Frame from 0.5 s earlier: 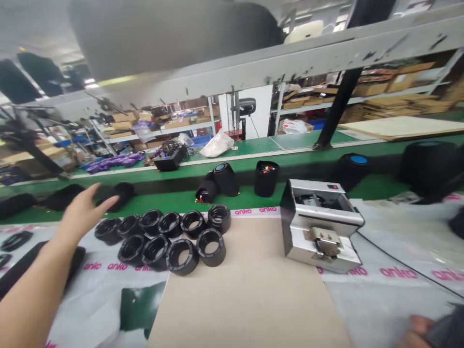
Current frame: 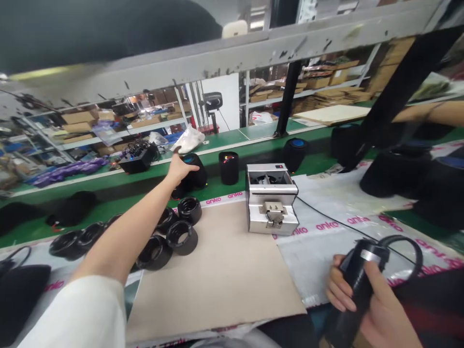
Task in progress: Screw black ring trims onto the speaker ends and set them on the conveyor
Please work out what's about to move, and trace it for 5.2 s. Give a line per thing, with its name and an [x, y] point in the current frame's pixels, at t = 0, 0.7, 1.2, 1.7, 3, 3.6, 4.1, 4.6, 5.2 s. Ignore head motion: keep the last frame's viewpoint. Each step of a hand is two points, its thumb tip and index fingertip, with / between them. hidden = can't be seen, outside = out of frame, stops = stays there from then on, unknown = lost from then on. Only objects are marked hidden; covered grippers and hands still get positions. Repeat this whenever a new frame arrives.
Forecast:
black electric screwdriver: [355, 290] [191, 247] [189, 268] [224, 284] [227, 244] [225, 253] [229, 239] [180, 281] [243, 270]
black speaker with blue end: [193, 171] [151, 308] [132, 325] [111, 345] [182, 269] [178, 270] [184, 269] [197, 275] [215, 284]
black ring trim: [182, 235] [182, 235] [183, 235] [208, 245] [227, 231] [231, 234] [231, 226] [223, 243] [208, 273]
left hand: [199, 166]/[182, 148] [160, 316]/[121, 279] unknown
right hand: [358, 260]/[335, 266] [198, 267]/[185, 255] [204, 264]/[193, 263] [239, 267]/[226, 276] [230, 250]/[228, 241] [231, 261]/[229, 247] [237, 250]/[230, 235] [196, 289]/[177, 267] [216, 297]/[215, 250]

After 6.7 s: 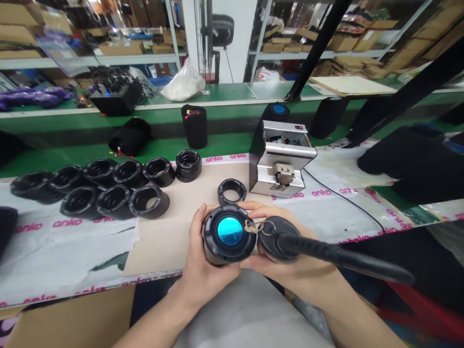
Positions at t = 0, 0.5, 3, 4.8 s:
black electric screwdriver: [278, 240] [276, 235] hidden [435, 77]
black speaker with blue end: [229, 237] [230, 239] [251, 214] [253, 211]
black ring trim: [230, 232] [230, 236] [251, 212] [253, 209]
left hand: [244, 258]/[204, 207] [253, 276]/[223, 204] [268, 228]/[248, 187] [273, 232]/[247, 185]
right hand: [240, 261]/[248, 216] [257, 247]/[258, 207] unknown

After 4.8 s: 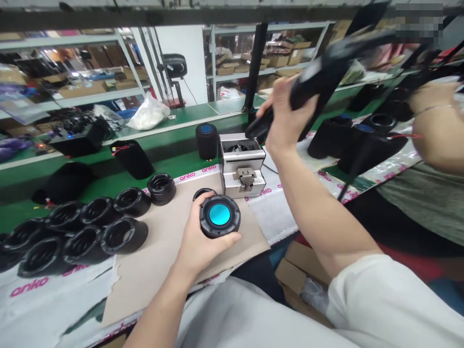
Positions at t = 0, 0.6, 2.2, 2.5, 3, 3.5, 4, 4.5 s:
black electric screwdriver: [294, 97] [268, 129] hidden [272, 127] [294, 102] [257, 149] [267, 136] [273, 129]
black ring trim: [220, 216] [219, 218] [217, 225] [218, 217] stops
left hand: [239, 231]/[212, 195] [237, 232]/[212, 196] [235, 228]/[215, 205] [237, 230]/[211, 196] stops
right hand: [273, 73]/[293, 85] [281, 107]/[255, 135] unknown

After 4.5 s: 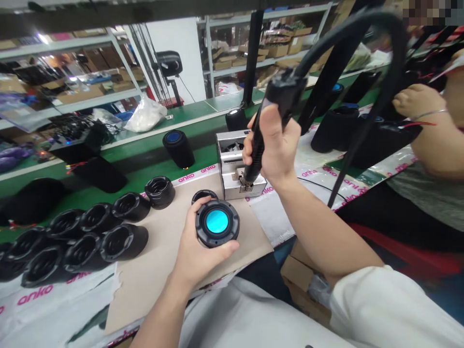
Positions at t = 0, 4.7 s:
black electric screwdriver: [268, 126] [282, 206]
right hand: [281, 93]/[254, 128] [259, 184]/[258, 181]

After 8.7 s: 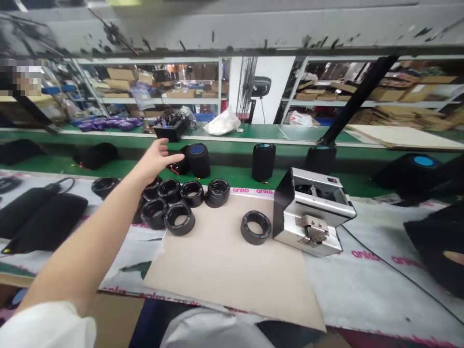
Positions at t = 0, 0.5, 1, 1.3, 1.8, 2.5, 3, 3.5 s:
black electric screwdriver: hidden hidden [267, 231] [259, 227] [320, 268] [279, 301] [285, 251] [278, 259]
black speaker with blue end: [199, 160] [196, 160] [210, 202] [224, 246] [236, 256] [240, 258] [240, 254] [241, 258]
black ring trim: [256, 226] [256, 226] [256, 226] [260, 231] [269, 245] [243, 251] [242, 250] [242, 255]
left hand: [185, 156]/[170, 141] [203, 160]/[189, 144] unknown

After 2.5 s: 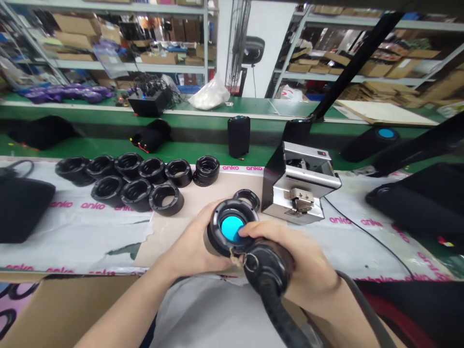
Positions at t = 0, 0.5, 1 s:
black electric screwdriver: [268, 268] [275, 223] [269, 230]
left hand: [242, 266]/[234, 202] [243, 263]/[227, 197] [244, 264]/[226, 196]
right hand: [249, 260]/[247, 241] [237, 246]/[241, 203] [240, 255]/[240, 207]

